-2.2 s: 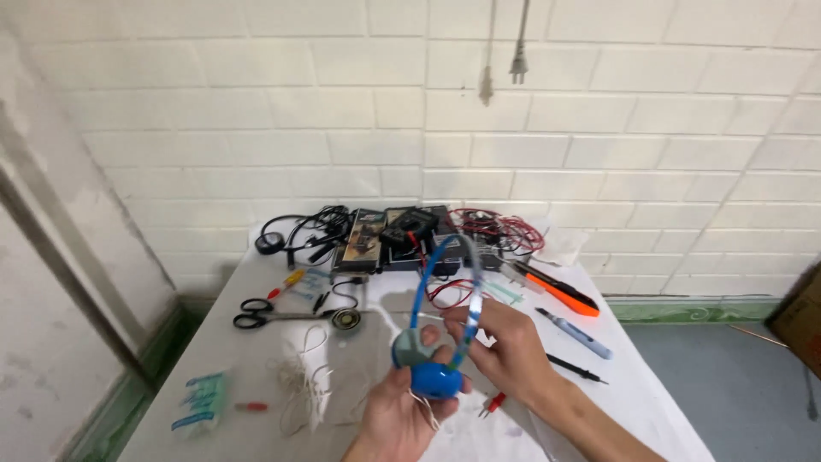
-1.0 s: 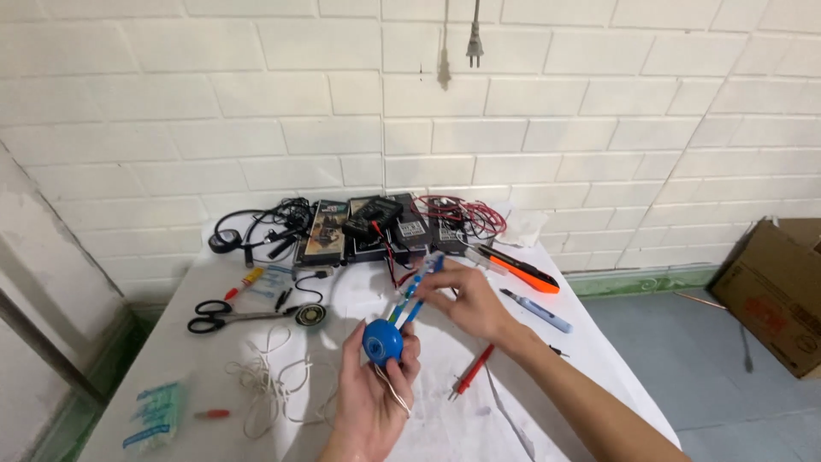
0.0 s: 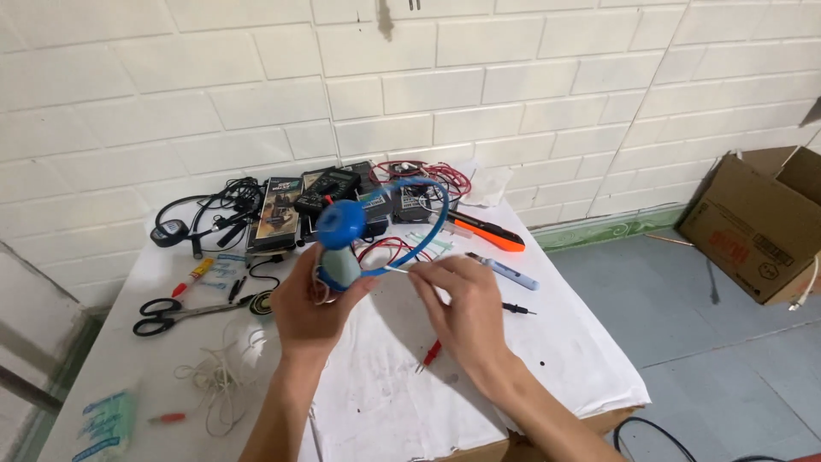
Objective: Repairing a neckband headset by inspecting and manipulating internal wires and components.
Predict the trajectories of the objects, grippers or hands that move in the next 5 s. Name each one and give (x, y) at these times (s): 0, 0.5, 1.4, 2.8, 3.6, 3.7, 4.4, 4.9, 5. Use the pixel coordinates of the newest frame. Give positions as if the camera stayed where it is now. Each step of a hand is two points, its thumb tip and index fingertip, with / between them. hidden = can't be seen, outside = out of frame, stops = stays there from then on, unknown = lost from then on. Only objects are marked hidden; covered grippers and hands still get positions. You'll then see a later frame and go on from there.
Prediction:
blue headset with white cord: (381, 231) (373, 233) (387, 235) (366, 312) (371, 353) (378, 342) (379, 209) (224, 198) (210, 197)
cotton swab: (398, 269) (414, 261) (435, 251) hidden hidden hidden hidden (458, 287) (458, 287)
left hand: (371, 282)/(330, 246) (370, 252)/(335, 221) (387, 244)/(358, 215) (351, 292)/(330, 313) (361, 314)/(367, 297) (361, 304)/(368, 291) (343, 253)/(341, 223) (207, 253)/(219, 231) (194, 254)/(213, 231)
right hand: (414, 277)/(408, 270) (415, 282)/(413, 275) (443, 262)/(442, 258) (489, 280)/(489, 270) (494, 277)/(499, 245) (495, 291)/(496, 275) (407, 171)/(411, 188) (525, 261)/(529, 249) (509, 279)/(517, 262)

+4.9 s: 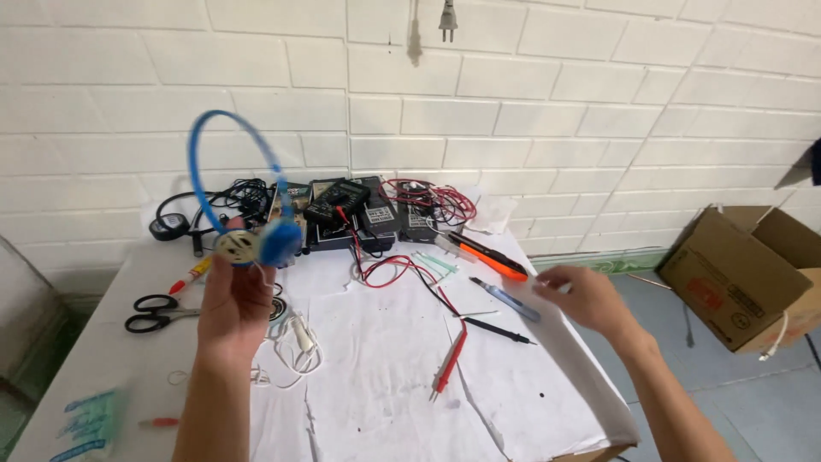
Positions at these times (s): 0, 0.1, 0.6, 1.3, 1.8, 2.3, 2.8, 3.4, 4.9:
blue headset with white cord: (244, 199) (229, 196) (375, 200) (292, 210) (355, 189) (412, 219) (409, 222) (405, 223) (388, 217)
round earpiece speaker with pale blue cover: (276, 308) (276, 308) (276, 308) (313, 288) (456, 205) (415, 230) (390, 244) (402, 245) (351, 249)
left hand: (221, 253)/(233, 232) (207, 253)/(226, 230) (352, 267)/(332, 231) (263, 268)/(255, 229) (342, 238)/(319, 211) (382, 281)/(362, 236) (375, 280)/(357, 238) (371, 280)/(355, 239) (361, 274)/(337, 235)
right hand: (532, 291)/(535, 280) (516, 308)/(523, 291) (439, 325)/(445, 334) (332, 296)/(323, 256) (482, 197)/(448, 194) (436, 245)/(417, 206) (413, 257)/(401, 215) (422, 242)/(420, 229) (365, 262)/(356, 231)

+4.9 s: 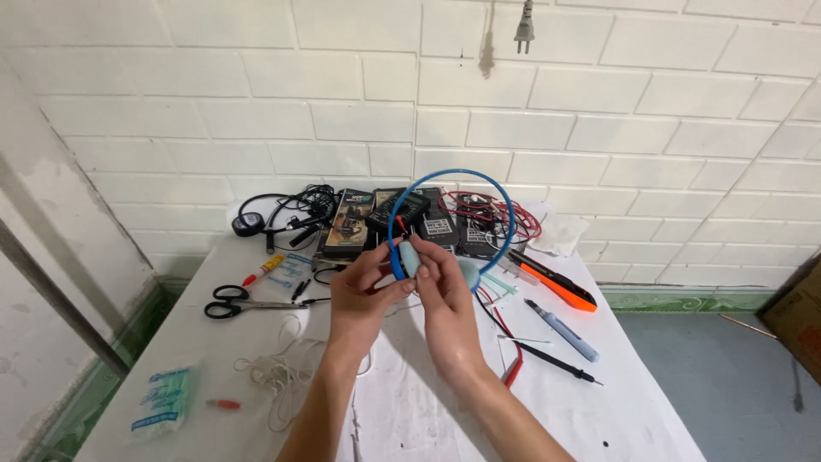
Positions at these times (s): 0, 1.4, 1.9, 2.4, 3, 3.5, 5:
blue headset with white cord: (449, 228) (449, 227) (452, 229) (438, 230) (417, 237) (417, 242) (466, 269)
round earpiece speaker with pale blue cover: (409, 258) (404, 257) (407, 259) (402, 263) (407, 274) (427, 297) (424, 300)
left hand: (417, 284)/(397, 243) (408, 281)/(394, 242) (410, 282)/(395, 243) (406, 281)/(390, 263) (399, 290)/(404, 264) (428, 311)/(426, 279) (338, 262)/(443, 304)
right hand: (422, 273)/(416, 240) (418, 268)/(413, 246) (417, 269)/(413, 252) (411, 302)/(405, 255) (401, 301)/(407, 269) (418, 315)/(430, 299) (516, 244)/(496, 274)

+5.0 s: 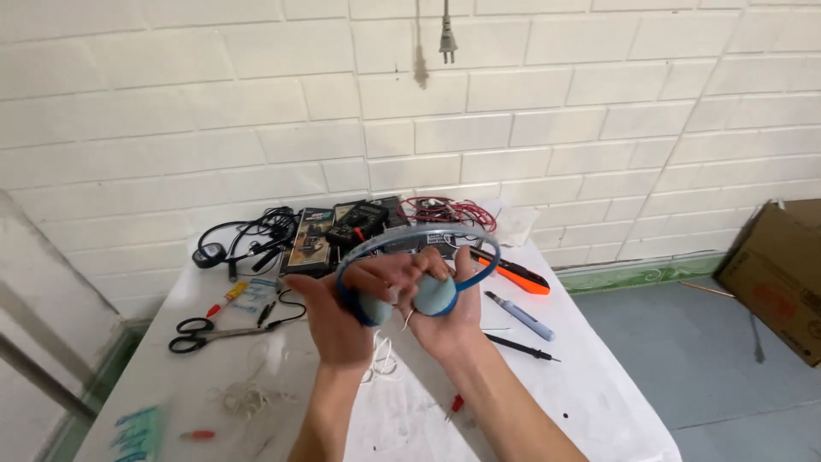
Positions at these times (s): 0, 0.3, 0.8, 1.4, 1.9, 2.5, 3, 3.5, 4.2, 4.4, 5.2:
blue headset with white cord: (413, 272) (407, 291) (400, 298) (376, 279) (386, 311) (348, 292) (351, 290) (346, 304) (357, 323) (355, 322) (376, 305)
round earpiece speaker with pale blue cover: (373, 307) (368, 325) (375, 327) (351, 322) (361, 290) (337, 292) (331, 299) (333, 305) (345, 313) (346, 313) (355, 309)
light blue craft knife: (521, 316) (521, 316) (521, 316) (521, 316) (521, 316) (519, 307) (495, 267) (381, 302) (398, 303) (407, 290) (409, 295)
left hand: (283, 282)/(394, 308) (277, 290)/(360, 329) (292, 277)/(375, 312) (266, 305)/(331, 277) (342, 274)/(356, 264) (308, 274)/(337, 266) (315, 272)/(327, 280) (285, 281)/(347, 269) (299, 281)/(362, 272) (303, 285)/(362, 272) (317, 284)/(359, 290)
right hand: (461, 242)/(445, 273) (464, 248)/(448, 296) (457, 258)/(440, 307) (363, 285)/(370, 286) (369, 312)/(391, 274) (529, 322)/(538, 314) (509, 273)/(510, 276) (359, 306)/(377, 313) (374, 300)/(384, 302) (380, 298)/(391, 301) (384, 303)/(399, 308)

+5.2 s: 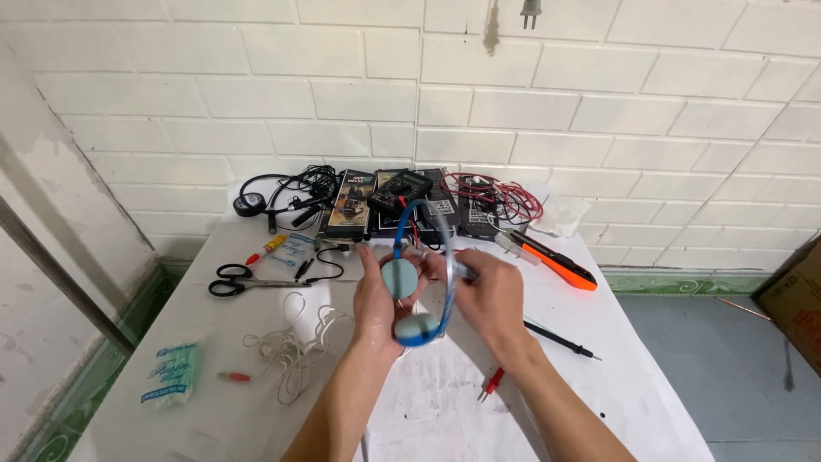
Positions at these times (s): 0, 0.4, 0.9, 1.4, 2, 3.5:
blue headset with white cord: (421, 276) (423, 278) (432, 283) (444, 291) (418, 283) (454, 275)
round earpiece speaker with pale blue cover: (399, 277) (399, 280) (403, 284) (411, 290) (404, 283) (440, 277)
light blue craft knife: (462, 271) (457, 279) (449, 279) (449, 280) (447, 284) (490, 262)
left hand: (365, 247)/(405, 258) (364, 241)/(407, 253) (372, 240)/(413, 261) (414, 249)/(419, 261) (374, 244)/(411, 260) (445, 275)/(447, 262)
right hand: (433, 275)/(446, 282) (427, 273)/(445, 290) (421, 268)/(437, 285) (422, 272)/(437, 290) (430, 287)/(450, 297) (459, 260)/(465, 252)

